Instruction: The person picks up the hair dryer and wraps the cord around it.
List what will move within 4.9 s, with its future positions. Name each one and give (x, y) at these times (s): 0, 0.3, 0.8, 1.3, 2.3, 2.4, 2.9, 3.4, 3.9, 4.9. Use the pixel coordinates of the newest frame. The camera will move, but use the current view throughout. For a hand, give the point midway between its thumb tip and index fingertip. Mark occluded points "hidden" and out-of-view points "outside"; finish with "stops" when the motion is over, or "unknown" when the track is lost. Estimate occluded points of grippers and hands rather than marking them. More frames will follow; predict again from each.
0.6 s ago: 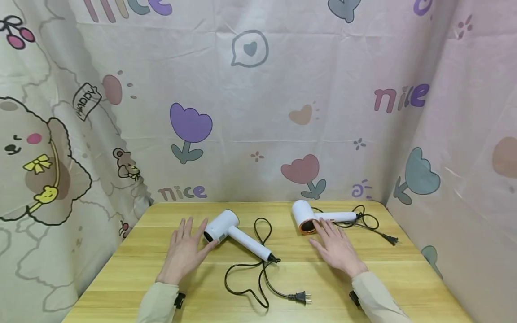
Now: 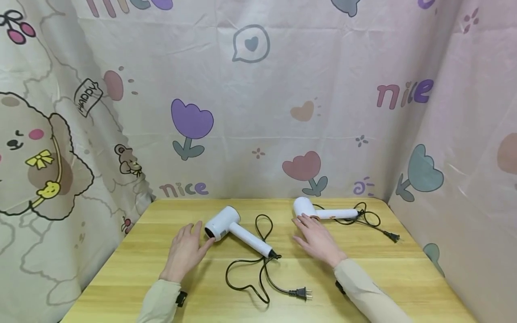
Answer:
white hair dryer with black cord: (236, 229) (236, 229) (236, 229) (238, 227) (272, 193) (274, 193) (278, 189) (283, 182) (301, 191) (290, 215)
left hand: (199, 232) (200, 239) (205, 245) (205, 254) (237, 253) (241, 253) (265, 254) (259, 265) (245, 254) (230, 213)
right hand: (289, 230) (271, 235) (246, 240) (247, 247) (265, 212) (265, 210) (270, 201) (279, 189) (305, 176) (300, 210)

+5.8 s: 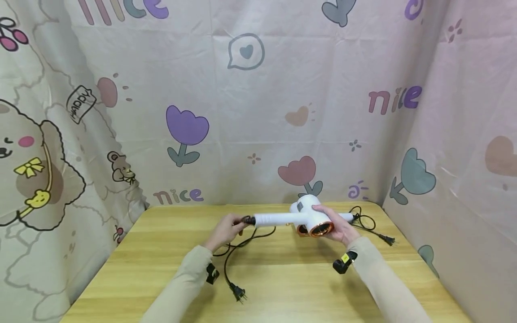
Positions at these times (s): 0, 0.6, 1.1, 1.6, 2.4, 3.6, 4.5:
left hand: (245, 226) (237, 220) (249, 216) (251, 217) (247, 223) (253, 218) (250, 213)

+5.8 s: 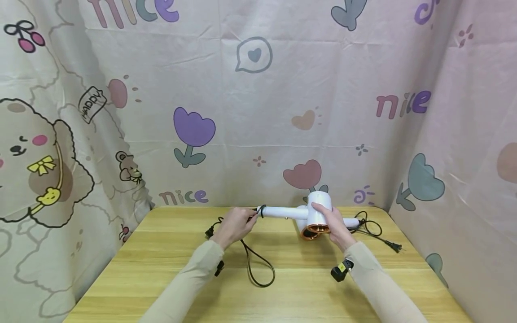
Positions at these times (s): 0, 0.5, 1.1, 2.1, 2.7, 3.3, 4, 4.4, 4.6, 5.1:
white hair dryer with black cord: (301, 214) (305, 207) (302, 212) (309, 229) (308, 215) (313, 198) (316, 194) (311, 203) (308, 213) (307, 224)
left hand: (253, 218) (256, 220) (252, 225) (240, 210) (243, 203) (255, 214) (253, 218) (248, 215) (246, 215) (245, 219)
right hand: (313, 204) (318, 203) (316, 206) (317, 210) (318, 199) (329, 189) (334, 193) (326, 199) (322, 202) (314, 206)

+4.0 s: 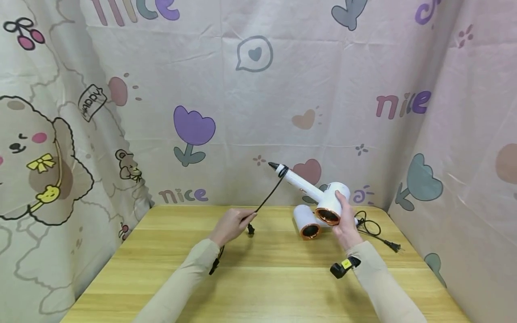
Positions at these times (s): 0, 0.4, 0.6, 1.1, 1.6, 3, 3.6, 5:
white hair dryer with black cord: (315, 193) (310, 203) (307, 212) (306, 223) (301, 208) (308, 197) (308, 198) (303, 228)
left hand: (252, 217) (248, 214) (245, 213) (245, 218) (247, 213) (248, 216) (256, 223) (245, 226)
right hand: (333, 192) (325, 198) (321, 202) (314, 205) (306, 191) (322, 191) (323, 195) (308, 208)

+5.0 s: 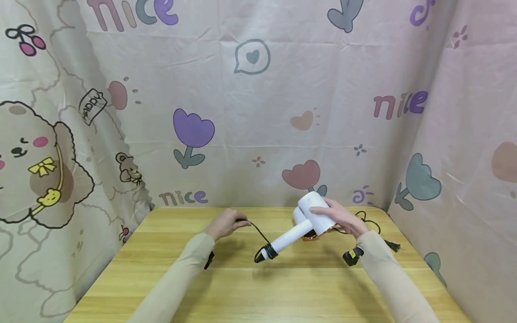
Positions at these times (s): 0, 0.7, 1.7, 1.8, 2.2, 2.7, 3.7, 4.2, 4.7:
white hair dryer with black cord: (302, 229) (299, 209) (309, 197) (308, 198) (306, 205) (302, 224) (301, 212) (304, 205) (308, 205)
left hand: (244, 227) (252, 218) (252, 222) (251, 221) (245, 216) (243, 214) (246, 222) (251, 224) (251, 225)
right hand: (307, 209) (307, 195) (324, 193) (323, 193) (320, 198) (312, 209) (308, 198) (316, 196) (321, 197)

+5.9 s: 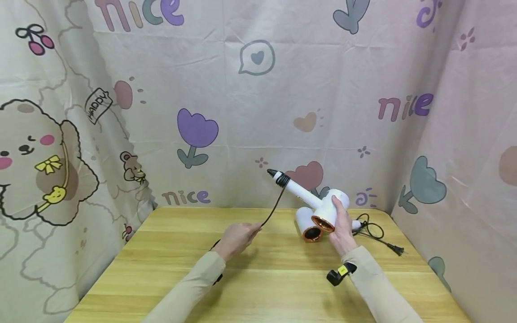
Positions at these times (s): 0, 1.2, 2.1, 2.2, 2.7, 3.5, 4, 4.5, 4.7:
white hair dryer with black cord: (315, 202) (309, 228) (302, 211) (303, 209) (310, 200) (315, 200) (311, 201) (304, 217) (302, 225)
left hand: (255, 231) (238, 217) (248, 213) (250, 215) (252, 216) (258, 219) (258, 218) (249, 223) (248, 219)
right hand: (330, 198) (314, 208) (309, 198) (310, 198) (323, 192) (330, 194) (330, 197) (320, 206) (315, 209)

